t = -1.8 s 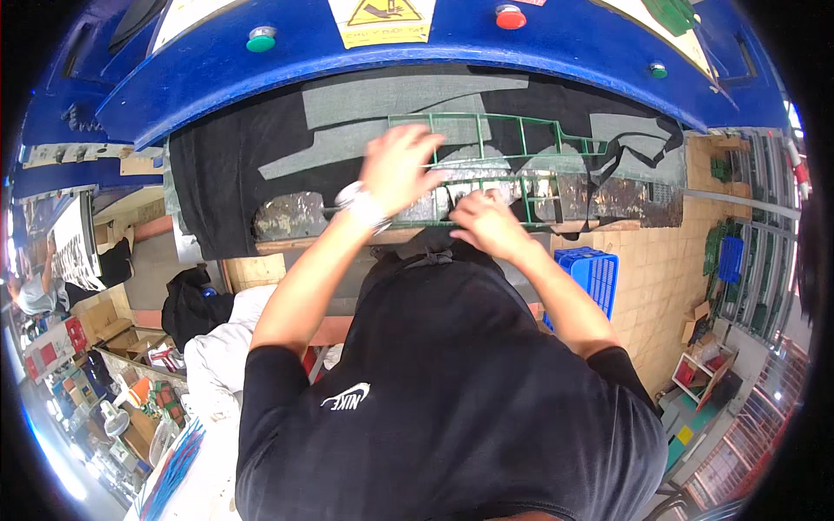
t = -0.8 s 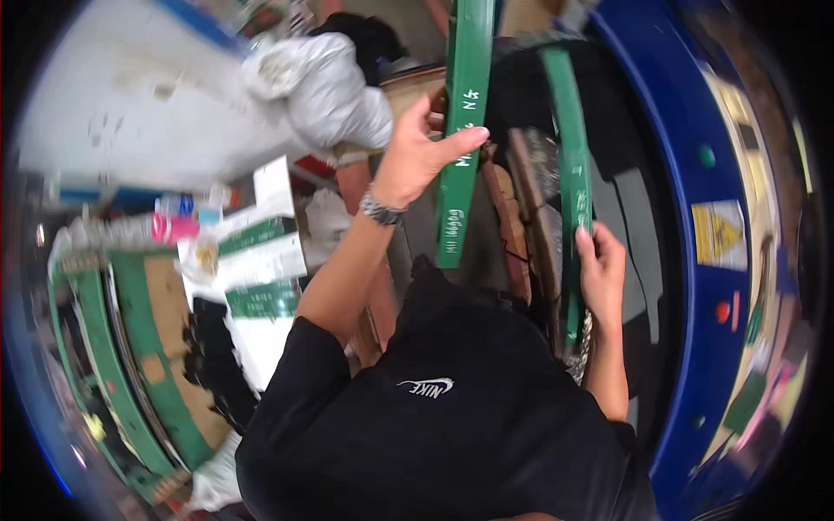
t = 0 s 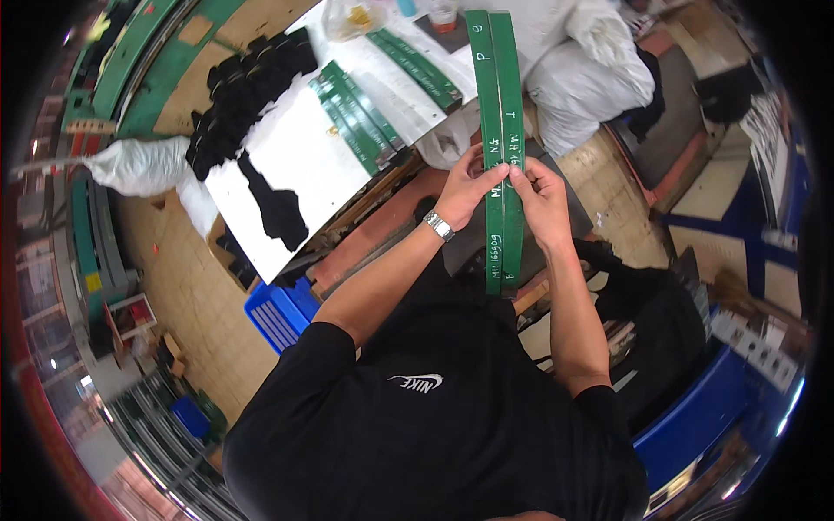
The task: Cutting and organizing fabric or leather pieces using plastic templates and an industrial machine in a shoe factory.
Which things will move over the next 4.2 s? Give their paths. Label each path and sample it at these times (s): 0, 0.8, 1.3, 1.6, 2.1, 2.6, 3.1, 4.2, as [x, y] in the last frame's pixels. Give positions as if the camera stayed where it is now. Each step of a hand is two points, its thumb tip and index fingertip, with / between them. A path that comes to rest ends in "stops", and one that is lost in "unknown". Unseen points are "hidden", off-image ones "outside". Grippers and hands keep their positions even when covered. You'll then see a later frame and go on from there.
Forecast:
green cutting die: [491, 146] [372, 105] [374, 97] stops
green cutting die: [512, 146] [388, 99] [382, 91] stops
large black leather hide: [652, 326] [652, 326] [652, 326] [652, 326] [652, 326] [538, 439] [559, 414] [556, 380]
left hand: [507, 168]/[497, 146] [328, 193]/[337, 198] [372, 135]/[376, 137] [472, 154]/[475, 152] [624, 300]/[627, 295] [671, 247]/[685, 223] [687, 213]/[685, 197] [612, 335]/[632, 342]
right hand: [512, 169]/[503, 169] [393, 98]/[396, 103] [450, 158]/[461, 144] [535, 390]/[546, 396] [451, 404]/[449, 410] [425, 467]/[416, 463] [405, 451]/[392, 449] [458, 475]/[463, 485]

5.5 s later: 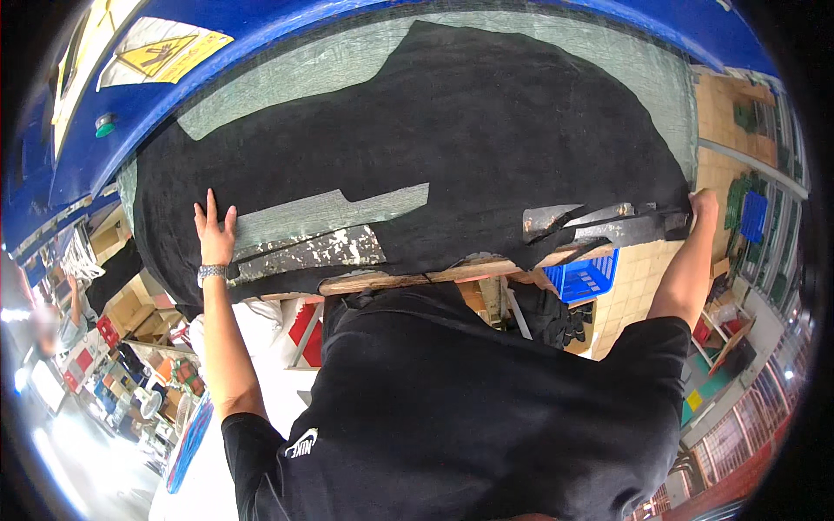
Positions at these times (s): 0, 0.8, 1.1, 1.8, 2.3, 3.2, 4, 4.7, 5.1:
long green ladder-shaped cutting die: [323, 428] [323, 428] [323, 428] [323, 428] [332, 406] [217, 451] [292, 461] [550, 182] [595, 187]
long green ladder-shaped cutting die: [331, 426] [331, 426] [331, 426] [331, 426] [341, 404] [234, 435] [271, 284] [279, 264] [286, 267]
large black leather hide: [410, 150] [327, 145] [400, 117] stops
left hand: [233, 209]/[209, 188] [238, 264]/[212, 251] [268, 316]/[247, 311] [349, 373]/[352, 371] [351, 386]/[355, 378] [263, 381]/[259, 367] [239, 264]/[242, 244] [241, 259]/[252, 246] [251, 282]/[262, 271]
right hand: [690, 180]/[699, 184] [563, 52]/[579, 50] [318, 135]/[288, 99] [261, 135]/[243, 107] [258, 229]/[236, 208] [269, 386]/[257, 372] [424, 241]/[443, 238] [578, 176]/[590, 177] [573, 158]/[585, 111]

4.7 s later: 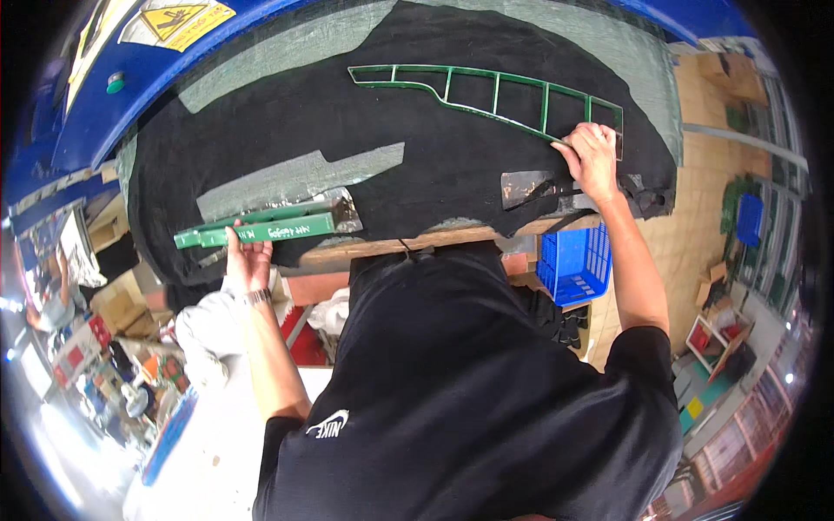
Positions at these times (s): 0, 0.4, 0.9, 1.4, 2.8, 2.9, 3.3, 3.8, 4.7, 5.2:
long green ladder-shaped cutting die: [502, 99] [497, 92] [506, 120] [498, 125] [508, 124] [507, 125] [511, 133] [504, 135] [478, 117] [482, 116]
long green ladder-shaped cutting die: [261, 229] [267, 240] [263, 230] [259, 230] [252, 230] [255, 230] [250, 241] [248, 250] [259, 228] [228, 174]
left hand: [227, 230]/[239, 220] [236, 257]/[248, 248] [237, 237]/[240, 231] [238, 236]/[241, 232] [225, 237]/[229, 229] [227, 238]/[230, 229] [224, 252]/[226, 244] [225, 258]/[227, 250] [242, 233]/[245, 236] [249, 159]/[247, 164]
right hand: [557, 146]/[568, 146] [551, 130]/[557, 81] [572, 148]/[566, 99] [566, 150]/[560, 103] [590, 156]/[607, 131] [590, 158]/[607, 132] [589, 164]/[607, 137] [586, 166]/[607, 131] [567, 146]/[560, 89] [354, 180]/[325, 143]

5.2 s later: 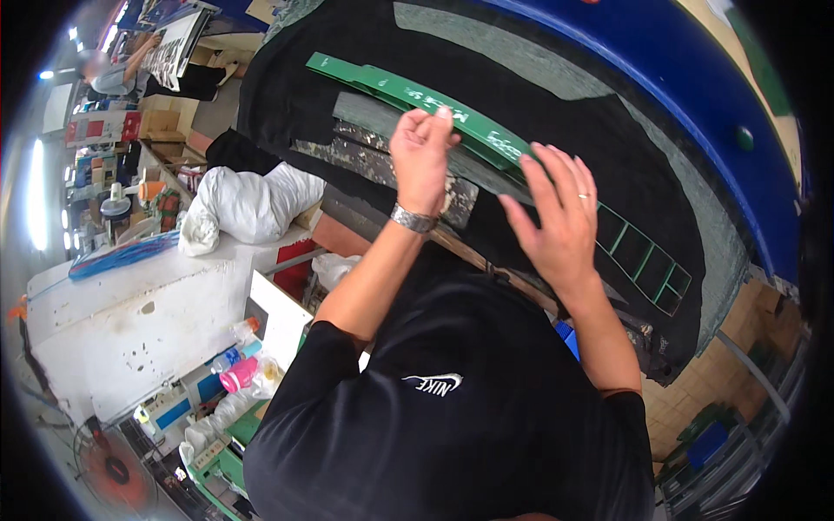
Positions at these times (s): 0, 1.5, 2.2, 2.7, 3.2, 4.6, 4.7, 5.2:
long green ladder-shaped cutting die: [610, 234] [610, 234] [610, 234] [610, 234] [610, 234] [610, 234] [548, 261] [584, 237]
long green ladder-shaped cutting die: [427, 107] [450, 96] [419, 124] stops
worn grey-green cutting board: [489, 156] [489, 156] [489, 156] [502, 171] [497, 165] [426, 173] [414, 198] [399, 137]
left hand: [444, 111]/[436, 112] [333, 69]/[329, 59] [331, 90]/[324, 71] [391, 202]/[400, 183] [399, 182]/[404, 166] [399, 216]/[404, 197] [418, 223]/[422, 206] [446, 228]/[455, 209]
right hand: [515, 198]/[526, 160] [525, 166]/[543, 130] [507, 175]/[523, 152] [598, 231]/[617, 227] [659, 265]/[645, 261] [544, 272]/[574, 248] [545, 276]/[572, 239] [579, 296]/[611, 246]

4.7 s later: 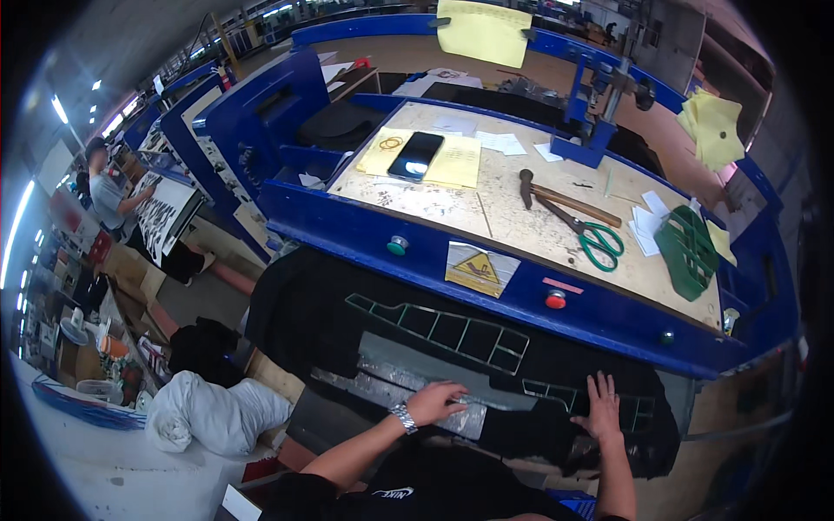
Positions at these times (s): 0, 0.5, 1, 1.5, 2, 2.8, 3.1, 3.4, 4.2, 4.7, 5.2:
long green ladder-shaped cutting die: [584, 402] [616, 361] [616, 362] [657, 329] stops
long green ladder-shaped cutting die: [440, 328] [440, 328] [440, 328] [440, 328] [440, 328] [440, 328] [440, 328] [440, 328] [441, 251] [425, 225] [334, 206]
long black leather strip: hidden [593, 398] [593, 398] hidden hidden [441, 291] [347, 282] [336, 276] stops
long black leather strip: hidden hidden hidden hidden hidden hidden hidden hidden [448, 288] [408, 295] [433, 312]
worn grey-green cutting board: [463, 384] [444, 313] stops
left hand: [465, 407]/[463, 393] [499, 403]/[500, 387] [512, 414]/[517, 399] [518, 383]/[527, 362] [554, 377]/[557, 340] [407, 371]/[407, 363] [303, 358]/[301, 350] [301, 334]/[294, 324] [412, 280]/[412, 273] [344, 302]/[357, 283] [333, 320]/[354, 302]
right hand: [577, 421]/[591, 383] [624, 404]/[632, 360] [641, 391]/[645, 354] [541, 368]/[545, 357] [633, 345]/[634, 338] [473, 187]/[480, 190] [388, 201]/[396, 195] [446, 287]/[441, 248] [472, 262]/[469, 259] [507, 276]/[504, 243] [583, 308]/[590, 319]

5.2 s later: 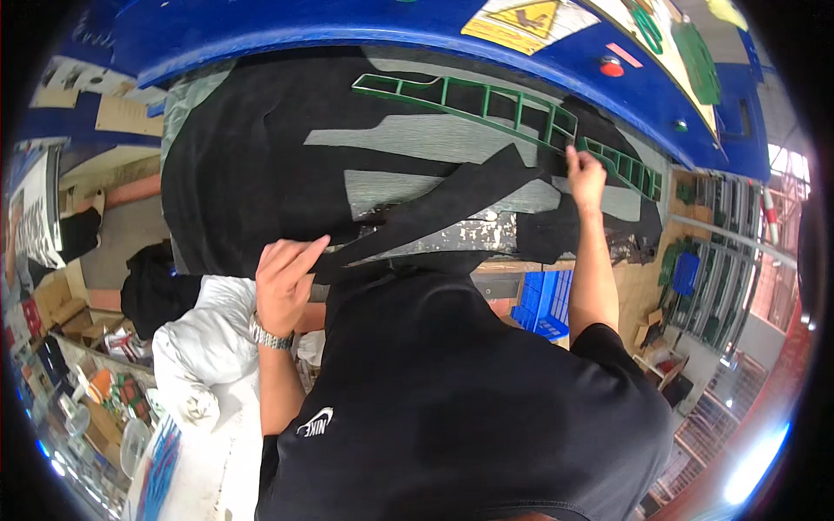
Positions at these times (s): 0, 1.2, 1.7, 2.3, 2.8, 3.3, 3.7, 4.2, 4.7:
long black leather strip: [254, 169] [254, 169] [254, 169] [235, 184] [209, 260] [254, 359] [349, 352] [436, 413] [461, 428]
long black leather strip: [437, 208] [315, 162] [286, 204] [247, 181] [217, 249] [255, 351] [348, 348] [435, 411] [460, 427]
left hand: [306, 271]/[324, 238] [360, 252]/[357, 221] [271, 289]/[273, 276] [240, 253]/[219, 228] [267, 258]/[267, 237] [352, 345]/[348, 337] [414, 379]/[404, 369] [491, 390]/[486, 384] [472, 392]/[469, 388]
right hand: [567, 148]/[572, 157] [228, 74]/[229, 66] [289, 82]/[306, 78] [212, 124]/[223, 106] [131, 347]/[103, 339] [115, 462]/[96, 442] [212, 343]/[208, 333] [371, 459]/[367, 458] [456, 470]/[454, 472]

